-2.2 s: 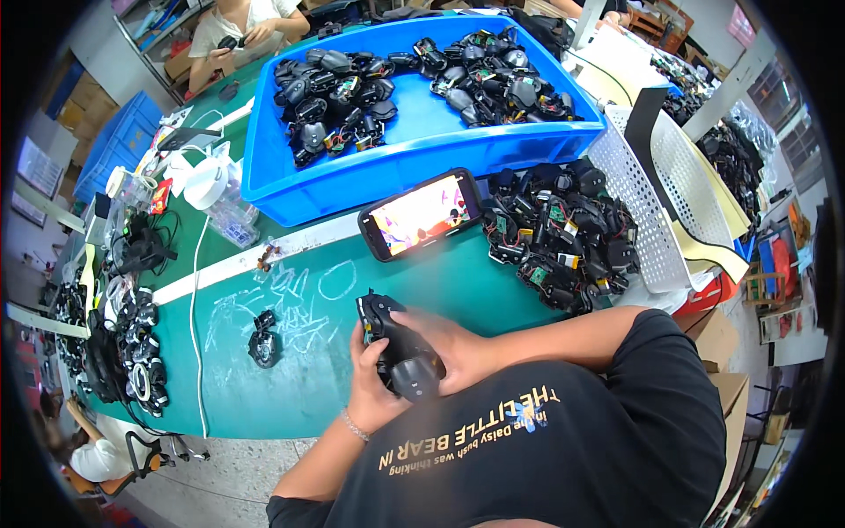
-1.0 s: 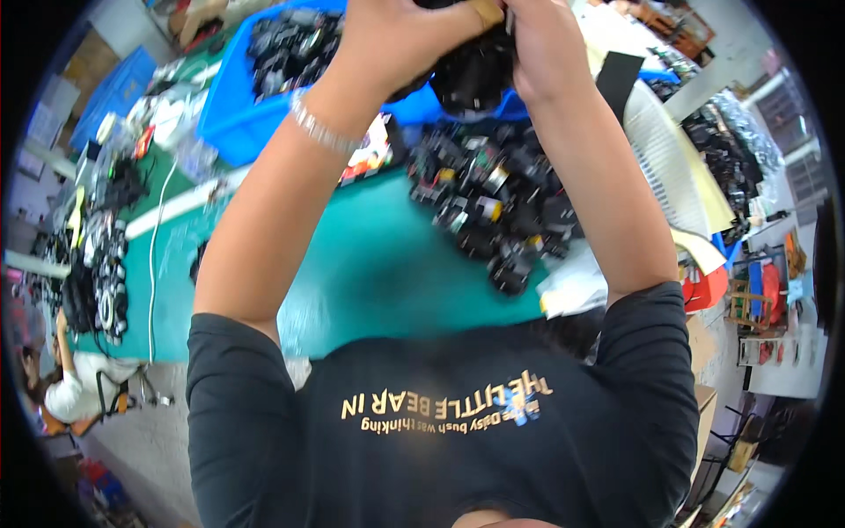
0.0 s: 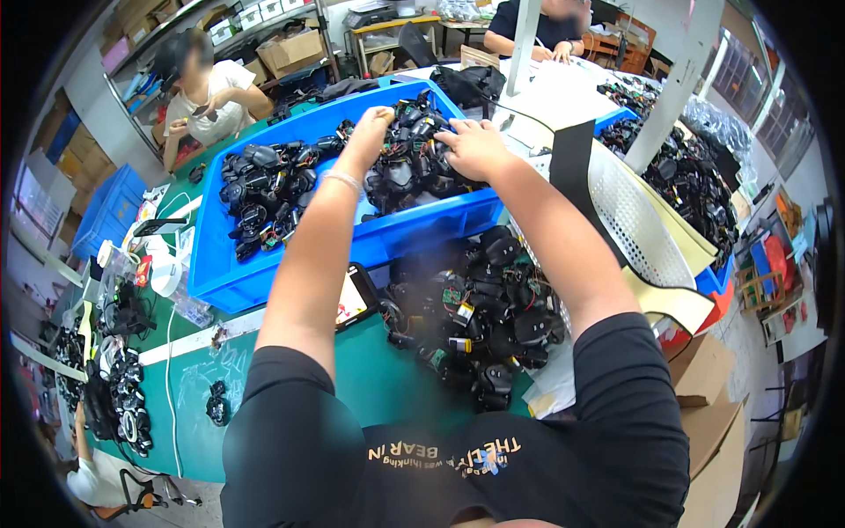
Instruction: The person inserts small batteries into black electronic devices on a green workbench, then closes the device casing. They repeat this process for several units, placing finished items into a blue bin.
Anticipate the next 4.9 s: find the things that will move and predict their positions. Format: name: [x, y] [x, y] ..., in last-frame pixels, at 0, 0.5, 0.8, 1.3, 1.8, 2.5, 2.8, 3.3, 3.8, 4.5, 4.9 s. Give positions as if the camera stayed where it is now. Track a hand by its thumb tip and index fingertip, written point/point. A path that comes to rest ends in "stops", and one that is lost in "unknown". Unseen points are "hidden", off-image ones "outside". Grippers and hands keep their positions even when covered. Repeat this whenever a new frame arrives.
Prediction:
black device with open casing: hidden hidden hidden hidden hidden hidden [482, 281] [476, 280] [465, 310] [435, 260] [400, 348]
small silver and yellow battery: hidden hidden hidden hidden hidden hidden hidden [463, 290] [442, 284] [406, 273] [374, 348]
left hand: [390, 111]/[394, 111] [381, 295]/[392, 267] [417, 412]/[421, 392] [374, 415]/[372, 400] [385, 400]/[386, 387] [369, 398]/[372, 391] [369, 393]/[376, 389] [346, 386]/[350, 380] [411, 352]/[380, 307] [384, 256]/[397, 250] [395, 354]/[394, 334]
right hand: [452, 154]/[439, 133] [625, 194]/[623, 169] [536, 324]/[523, 278] [408, 277]/[400, 231] [332, 216]/[326, 213] [337, 102]/[357, 61] [480, 302]/[474, 266] [495, 293]/[502, 261] [471, 290]/[456, 295] [466, 260]/[455, 247] [407, 387]/[410, 345]

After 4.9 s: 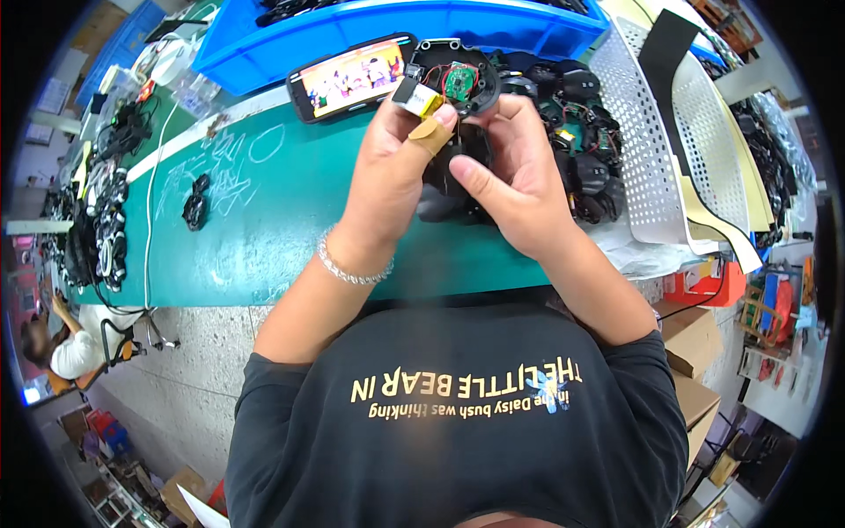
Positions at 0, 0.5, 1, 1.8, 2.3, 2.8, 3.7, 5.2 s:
black device with open casing: [456, 106] [405, 226] [382, 234] [365, 243] [369, 246] [373, 238] [405, 251] [396, 282]
small silver and yellow battery: [419, 99] [394, 168] [379, 217] [334, 218] [335, 217] [356, 213] [393, 218] [388, 244]
long black foam strip on yellow backing: [663, 106] [663, 106] [663, 106] [659, 123] [658, 102] [660, 102] [617, 44] [617, 44]
small black foam pad: hidden hidden hidden hidden hidden hidden [416, 175] [407, 258]
left hand: [448, 109]/[449, 91] [405, 240]/[397, 199] [373, 222]/[370, 216] [342, 228]/[338, 212] [341, 225]/[339, 213] [363, 221]/[356, 210] [389, 235]/[372, 207] [395, 264]/[367, 246]
right hand: [451, 161]/[470, 108] [409, 240]/[405, 202] [693, 165]/[696, 150] [688, 159]/[686, 152] [698, 135]/[692, 126] [697, 134]/[704, 133] [427, 195]/[422, 165] [394, 263]/[434, 257]

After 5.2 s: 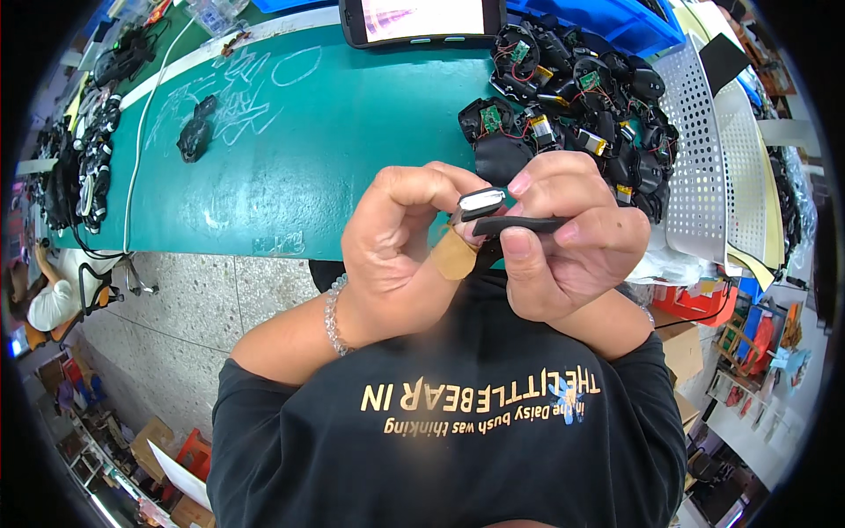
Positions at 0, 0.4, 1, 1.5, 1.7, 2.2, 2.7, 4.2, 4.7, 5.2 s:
black device with open casing: [486, 251] [490, 252] [495, 239] [477, 214] [479, 213] [491, 229] [495, 233] hidden [477, 200] [489, 233]
small silver and yellow battery: [482, 202] [488, 204] [494, 191] [462, 160] [468, 169] [490, 180] [496, 188] [490, 308] [513, 179] [548, 188]
small black foam pad: [520, 224] [521, 218] [530, 190] [500, 270] [509, 209] [509, 200] [520, 200] [499, 318] [521, 187] [545, 182]
left hand: [481, 228]/[459, 199] [481, 230]/[464, 199] [486, 226]/[473, 182] [461, 188]/[441, 163] [464, 195]/[442, 171] [478, 213]/[457, 186] [483, 216]/[464, 184] [449, 297]/[483, 274] [465, 197]/[462, 150] [464, 231]/[521, 191]
right hand: [493, 228]/[565, 231] [492, 221]/[563, 223] [496, 208]/[542, 151] [471, 276]/[515, 261] [492, 217]/[520, 202] [496, 206]/[526, 195] [492, 210]/[529, 190] [515, 314]/[527, 273] [490, 206]/[518, 173] [558, 206]/[522, 174]

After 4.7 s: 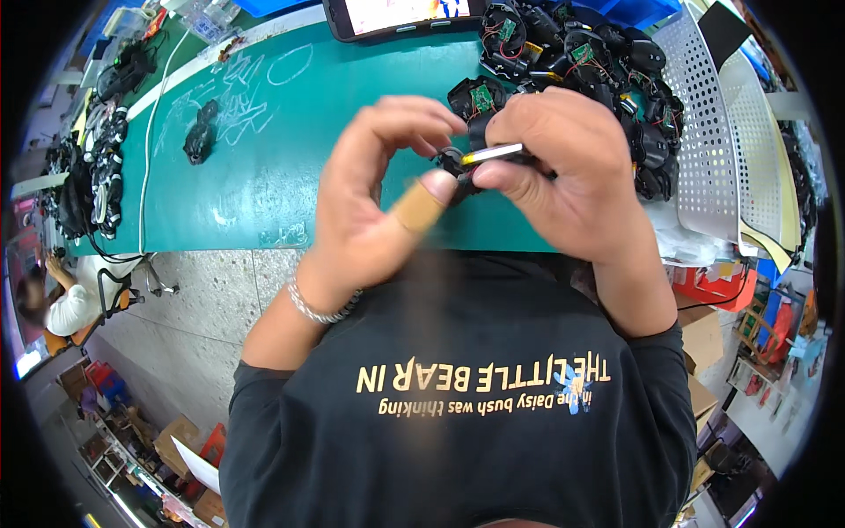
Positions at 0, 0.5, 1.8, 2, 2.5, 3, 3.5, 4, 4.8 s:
black device with open casing: [457, 178] [473, 211] [459, 167] [459, 155] [468, 146] [439, 149] [450, 158] [456, 159] [451, 146]
small silver and yellow battery: [492, 154] [524, 160] [490, 164] [493, 155] [493, 116] [533, 93] [510, 95] [497, 89] [476, 79]
small black foam pad: [502, 162] [519, 153] hidden hidden hidden hidden hidden hidden hidden
left hand: [445, 177]/[440, 130] [447, 211]/[511, 169] [462, 179]/[449, 150] [455, 170]/[444, 126] [469, 121]/[472, 119] [443, 128]/[452, 125] [442, 137]/[455, 138] [453, 129]/[456, 141] [446, 108]/[459, 107]
right hand: [470, 184]/[498, 149] [533, 177]/[497, 148] [491, 179]/[487, 164] [487, 159]/[486, 145] [479, 126]/[492, 112] [506, 92]/[516, 83] [489, 115]/[457, 104] [448, 81]/[444, 60] [442, 93]/[460, 67]

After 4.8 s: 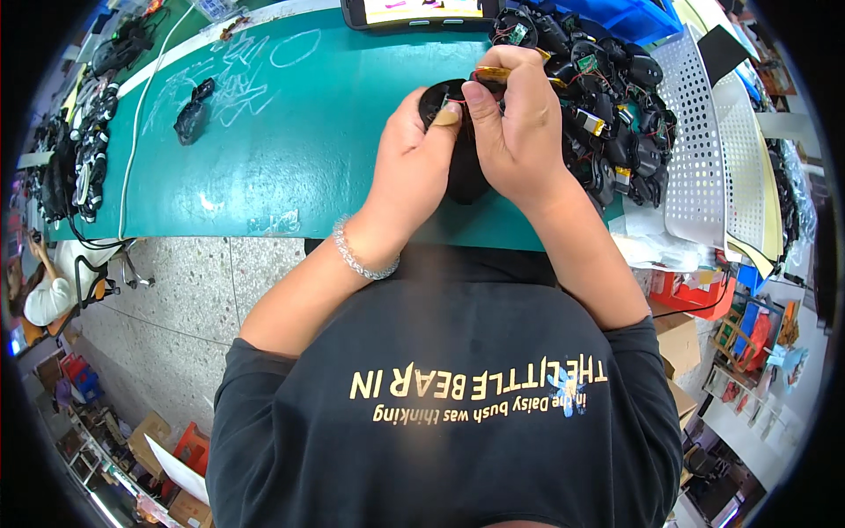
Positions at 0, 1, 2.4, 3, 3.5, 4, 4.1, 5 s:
black device with open casing: [461, 139] [452, 136] [444, 148] [430, 142] [452, 174] [431, 175] [393, 165] [377, 167]
small silver and yellow battery: [494, 75] [466, 95] [447, 91] [440, 94] [463, 148] [444, 147] [395, 121] [358, 114]
left hand: [458, 102]/[470, 102] [450, 106]/[452, 98] [426, 106]/[444, 95] [421, 106]/[435, 105] [451, 152]/[449, 147] [423, 145]/[429, 136] [376, 132]/[390, 119] [340, 120]/[385, 123]
right hand: [459, 86]/[479, 62] [463, 105]/[475, 89] [460, 100]/[477, 99] [457, 91]/[473, 92] [468, 161]/[470, 161] [495, 162]/[494, 115] [559, 165]/[530, 94] [350, 491]/[301, 468]

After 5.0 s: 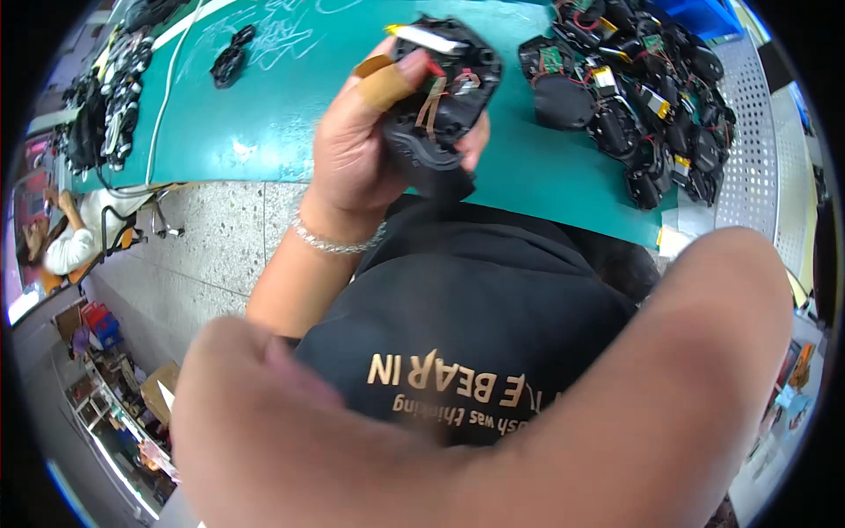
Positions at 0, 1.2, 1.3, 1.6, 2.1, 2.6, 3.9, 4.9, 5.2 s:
black device with open casing: [438, 106] [493, 146] [493, 143] [484, 115] [349, 29] [349, 20] stops
small silver and yellow battery: [425, 37] [512, 135] [510, 132] [497, 111] [338, 6] outside stops
black device with open casing: [556, 83] [556, 83] [556, 83] [556, 83] [556, 83] [572, 66] [586, 44] [565, 56] [588, 63]
left hand: [401, 49]/[452, 60] [480, 137]/[490, 110] [479, 133]/[489, 110] [474, 117]/[470, 103] [320, 23]/[311, 19] [552, 138]/[578, 85] [474, 37]/[497, 44] [563, 116]/[524, 61] [590, 134]/[562, 84]
right hand: [352, 466]/[301, 437] [499, 160]/[499, 108] [497, 161]/[498, 110] [485, 142]/[495, 84] [689, 110]/[706, 82] [606, 98]/[592, 75] [639, 39]/[640, 41] [621, 21]/[602, 23] [581, 60]/[579, 17]

